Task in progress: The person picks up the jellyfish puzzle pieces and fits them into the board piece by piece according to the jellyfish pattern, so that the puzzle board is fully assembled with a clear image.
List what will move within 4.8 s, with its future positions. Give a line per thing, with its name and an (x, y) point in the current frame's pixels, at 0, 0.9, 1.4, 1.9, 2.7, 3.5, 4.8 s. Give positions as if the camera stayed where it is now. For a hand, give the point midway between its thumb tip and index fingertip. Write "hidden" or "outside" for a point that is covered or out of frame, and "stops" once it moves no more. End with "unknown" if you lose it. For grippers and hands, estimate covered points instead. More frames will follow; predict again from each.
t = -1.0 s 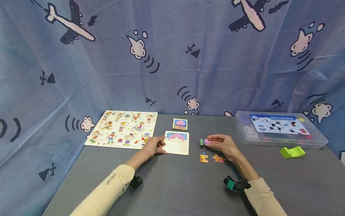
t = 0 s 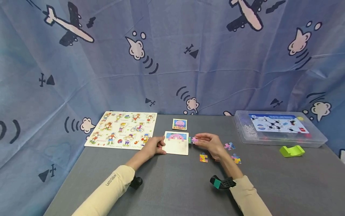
green and pink puzzle piece: (193, 140) (181, 139) (175, 139) (170, 140) stops
right hand: (201, 139) (190, 139) (184, 139) (178, 139) (177, 140) (178, 138) (215, 137)

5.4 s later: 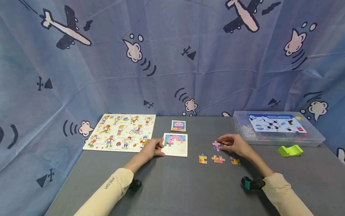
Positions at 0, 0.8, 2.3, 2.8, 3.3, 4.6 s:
pink and purple puzzle piece: (216, 146) (215, 143) (197, 142) (190, 142) (183, 142) (174, 143)
right hand: (224, 143) (223, 142) (206, 140) (199, 140) (193, 141) (182, 142)

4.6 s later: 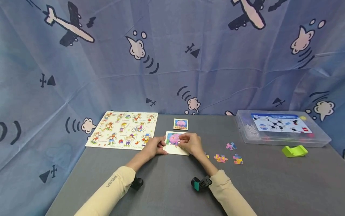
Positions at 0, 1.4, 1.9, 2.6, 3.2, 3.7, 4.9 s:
blue and pink puzzle piece: (231, 146) (231, 146) (231, 146) (231, 147) (232, 145) (225, 146) (202, 143)
right hand: (185, 141) (203, 137) (226, 136) (238, 145) (240, 144) (235, 144) (211, 142)

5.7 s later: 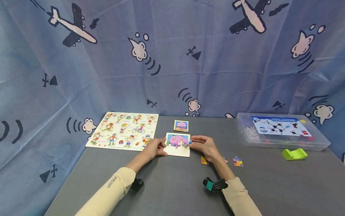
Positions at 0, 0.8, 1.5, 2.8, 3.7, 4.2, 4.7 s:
yellow-orange corner puzzle piece: (204, 161) (204, 161) (204, 161) (204, 161) (205, 159) (204, 155) (198, 152)
right hand: (197, 141) (192, 143) (191, 142) (213, 150) (213, 159) (212, 154) (207, 152)

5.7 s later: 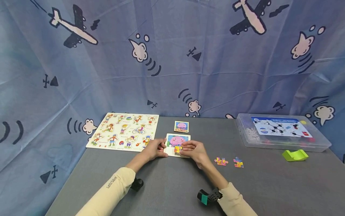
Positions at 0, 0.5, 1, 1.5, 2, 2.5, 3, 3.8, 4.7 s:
yellow-orange corner puzzle piece: (178, 149) (171, 150) stops
right hand: (187, 148) (179, 149) (177, 149) (178, 147) (176, 147) (176, 147) (175, 147) (175, 146) (202, 144)

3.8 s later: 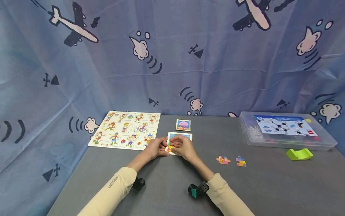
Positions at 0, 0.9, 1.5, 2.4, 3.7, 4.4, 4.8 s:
orange and pink puzzle piece: (223, 160) (223, 160) (223, 160) (223, 159) (210, 150) (194, 145) (184, 145)
right hand: (177, 145) (204, 143) (228, 150) (229, 157) (218, 150) (202, 144) (192, 145)

